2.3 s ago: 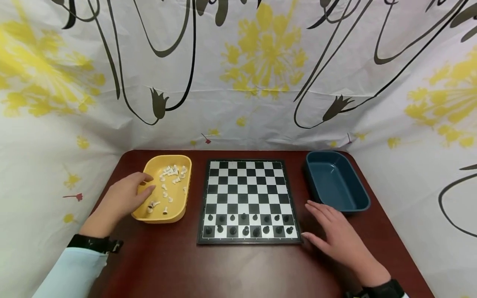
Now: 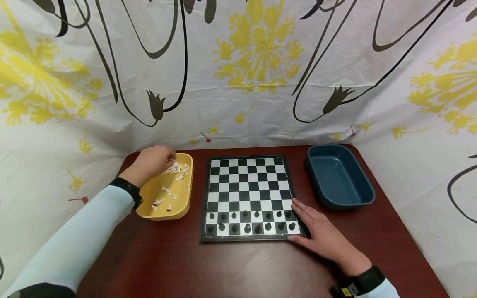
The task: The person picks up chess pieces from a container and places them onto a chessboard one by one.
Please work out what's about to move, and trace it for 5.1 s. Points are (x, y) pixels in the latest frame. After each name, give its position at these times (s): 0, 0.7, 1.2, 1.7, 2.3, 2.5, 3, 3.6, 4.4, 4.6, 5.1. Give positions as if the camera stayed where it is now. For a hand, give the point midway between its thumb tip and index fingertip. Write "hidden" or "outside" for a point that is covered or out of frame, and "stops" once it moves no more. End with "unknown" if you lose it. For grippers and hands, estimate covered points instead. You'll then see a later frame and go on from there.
white chess rook: (172, 161) (212, 155) (217, 161) stops
left hand: (175, 162) (213, 154) (217, 159) (218, 160) (190, 151) (178, 160) (175, 180) (178, 182) (179, 182) (179, 182) (175, 180)

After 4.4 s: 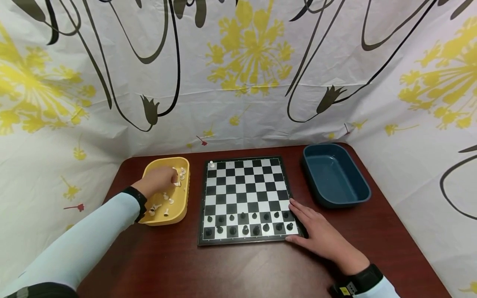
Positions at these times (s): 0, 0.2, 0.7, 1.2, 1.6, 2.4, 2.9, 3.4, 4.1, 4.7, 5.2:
white chess knight: hidden hidden (168, 176) (173, 170) (197, 160) (220, 159) (221, 165) stops
left hand: (176, 186) (176, 186) (172, 183) (174, 171) (199, 159) (223, 158) (223, 163) (224, 162) (177, 167) (160, 173) (161, 175)

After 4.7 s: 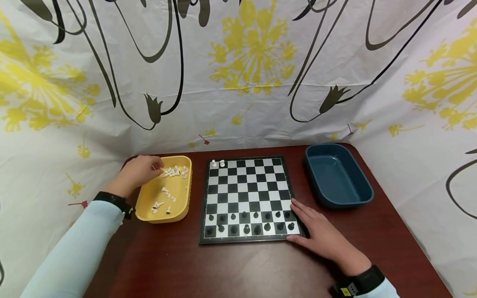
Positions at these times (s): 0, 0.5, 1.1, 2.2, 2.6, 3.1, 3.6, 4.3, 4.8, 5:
white chess bishop: hidden hidden hidden (178, 162) (203, 156) (227, 154) (231, 161) stops
left hand: (163, 172) (164, 174) (177, 168) (180, 161) (205, 155) (230, 154) (235, 160) (230, 157) (187, 157) (175, 161)

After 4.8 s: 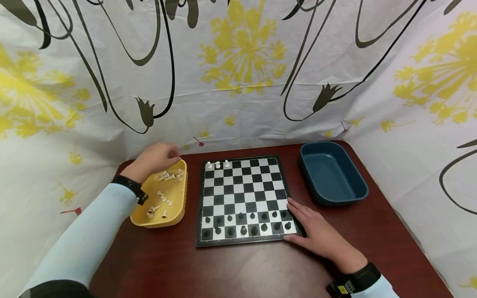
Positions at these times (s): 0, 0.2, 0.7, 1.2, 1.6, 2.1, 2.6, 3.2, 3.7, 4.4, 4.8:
white chess king: hidden hidden hidden hidden hidden (164, 175) (164, 175) (166, 167) (196, 155) (231, 154) (236, 157)
left hand: (181, 159) (169, 164) (161, 169) (163, 176) (162, 179) (162, 180) (162, 181) (165, 168) (194, 156) (233, 153) (237, 156)

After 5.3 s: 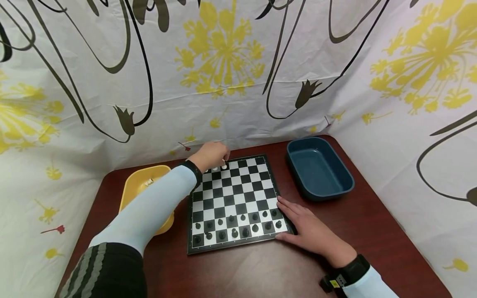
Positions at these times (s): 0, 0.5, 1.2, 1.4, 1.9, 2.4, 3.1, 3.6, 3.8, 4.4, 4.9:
white chess queen: hidden hidden hidden hidden (157, 184) (157, 184) (156, 184) (152, 178) (159, 171) (209, 159) (233, 158)
left hand: (226, 164) (226, 164) (207, 161) (184, 165) (153, 180) (155, 189) (156, 190) (151, 182) (157, 173) (209, 158) (233, 156)

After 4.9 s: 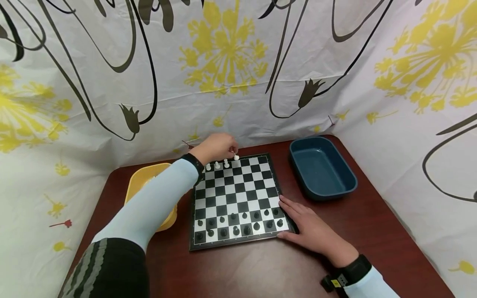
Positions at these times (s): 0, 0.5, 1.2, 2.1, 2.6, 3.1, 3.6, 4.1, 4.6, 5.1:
white chess bishop: (169, 175) (169, 175) (169, 175) (169, 175) (169, 175) (168, 175) (164, 174) (177, 155) (218, 149) (241, 154)
left hand: (236, 155) (238, 160) (238, 161) (168, 154) (166, 171) (170, 175) (164, 172) (177, 156) (220, 149) (243, 152)

